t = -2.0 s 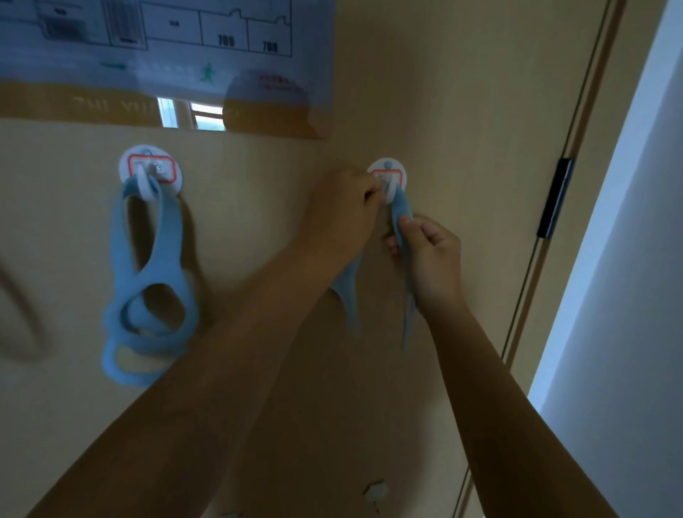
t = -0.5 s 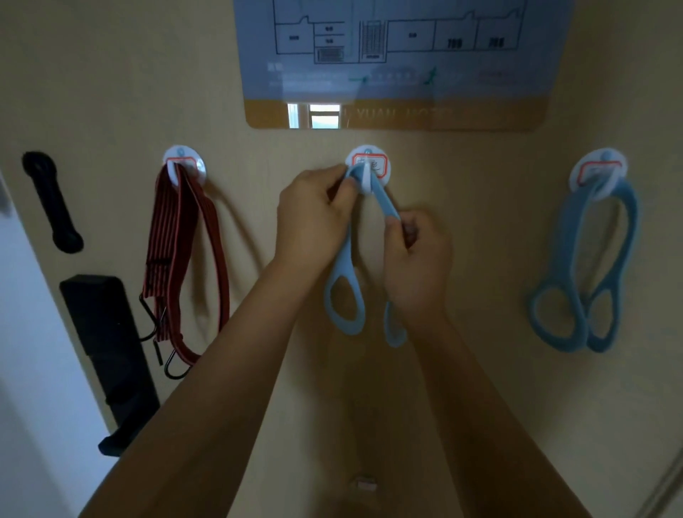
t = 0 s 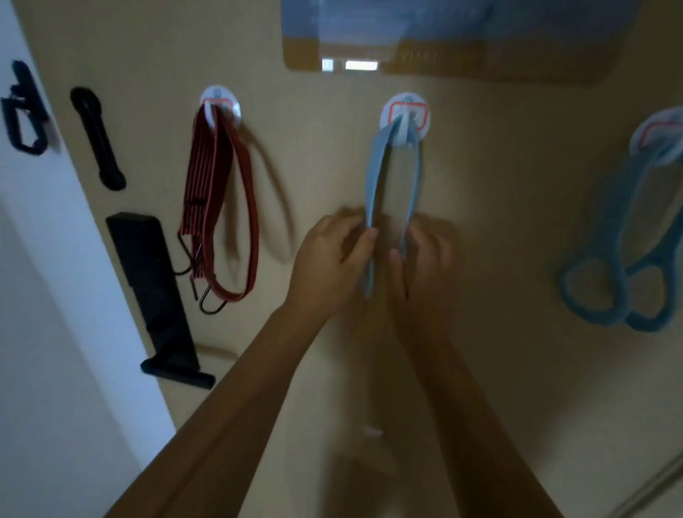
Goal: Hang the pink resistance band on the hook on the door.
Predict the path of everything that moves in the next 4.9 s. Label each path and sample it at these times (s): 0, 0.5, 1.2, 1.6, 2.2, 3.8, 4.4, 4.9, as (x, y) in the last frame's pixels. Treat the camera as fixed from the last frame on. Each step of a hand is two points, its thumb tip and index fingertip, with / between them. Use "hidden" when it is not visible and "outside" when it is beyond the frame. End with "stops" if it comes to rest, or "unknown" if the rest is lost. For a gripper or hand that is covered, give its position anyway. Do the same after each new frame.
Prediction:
blue resistance band: (388, 203) (376, 237) stops
left hand: (374, 226)/(372, 214) (202, 479)/(205, 454) unknown
right hand: (395, 248)/(407, 228) (235, 475)/(228, 461) unknown

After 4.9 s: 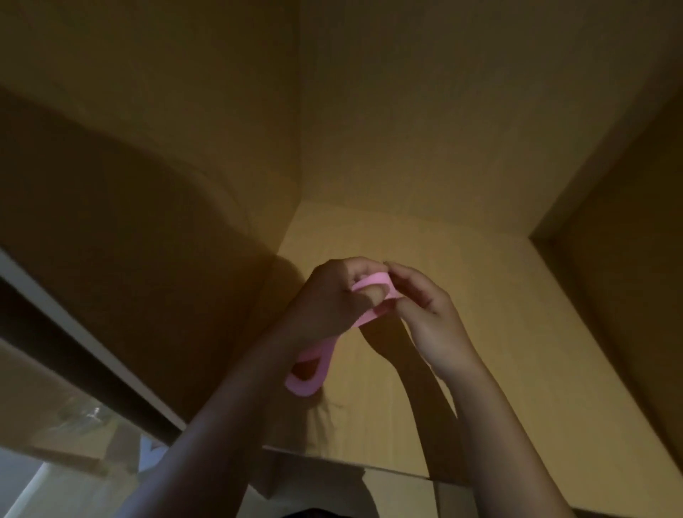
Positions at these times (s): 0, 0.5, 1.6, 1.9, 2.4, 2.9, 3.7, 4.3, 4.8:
pink resistance band: (341, 326) (460, 340) outside hidden hidden hidden hidden hidden hidden
pink resistance band: (347, 323) (502, 375) hidden hidden hidden hidden hidden hidden hidden
left hand: (388, 286)/(399, 278) (479, 304)/(468, 307) outside unknown
right hand: (385, 297)/(376, 259) (499, 320)/(509, 317) unknown

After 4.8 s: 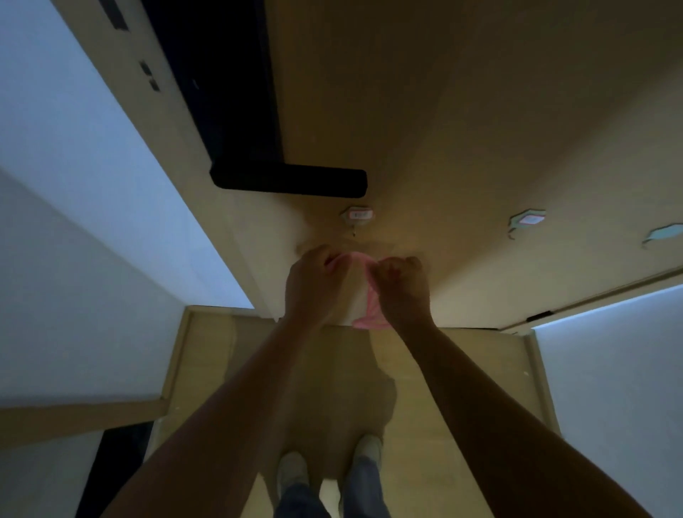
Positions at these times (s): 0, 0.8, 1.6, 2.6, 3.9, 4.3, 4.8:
pink resistance band: (361, 265) (359, 245) (346, 260) (346, 260) (346, 260) (350, 259) (354, 254)
pink resistance band: (375, 304) (368, 289) (403, 304) (545, 276) (497, 257) (497, 257) (494, 252)
left hand: (346, 254)/(343, 263) (352, 231)/(351, 233) (395, 286)/(395, 265) (535, 268)/(519, 271) (437, 264)/(424, 258) (362, 246)/(346, 239) (381, 266)/(365, 243)
right hand: (366, 260)/(370, 283) (371, 245)/(364, 254) (396, 291)/(408, 281) (563, 275)/(549, 279) (505, 264)/(511, 261) (422, 275)/(421, 271) (481, 256)/(490, 246)

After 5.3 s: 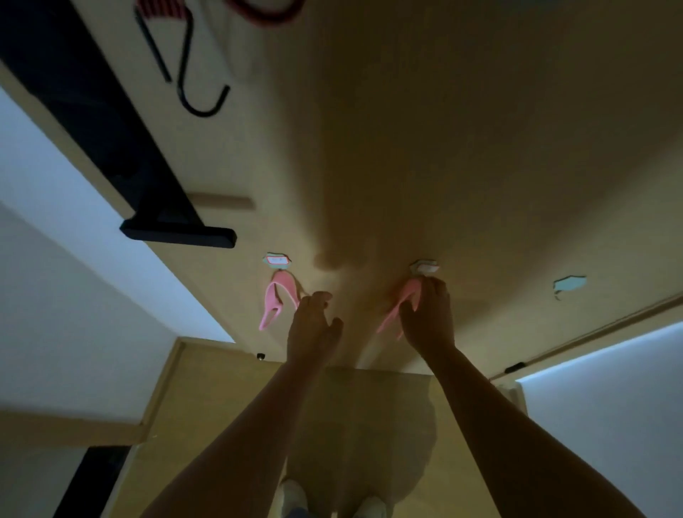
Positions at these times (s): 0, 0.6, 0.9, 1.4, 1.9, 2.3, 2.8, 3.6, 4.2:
pink resistance band: (403, 304) (404, 325) (404, 325) (404, 325) (404, 325) (404, 325) hidden hidden hidden
red bungee strap with hooks: (197, 32) (197, 32) (197, 32) (197, 32) (197, 32) outside outside outside outside
left hand: (335, 317)/(331, 293) (297, 313)/(304, 266) (199, 469)/(223, 370) unknown
right hand: (406, 299)/(416, 275) (382, 310)/(403, 246) outside/(383, 381) unknown

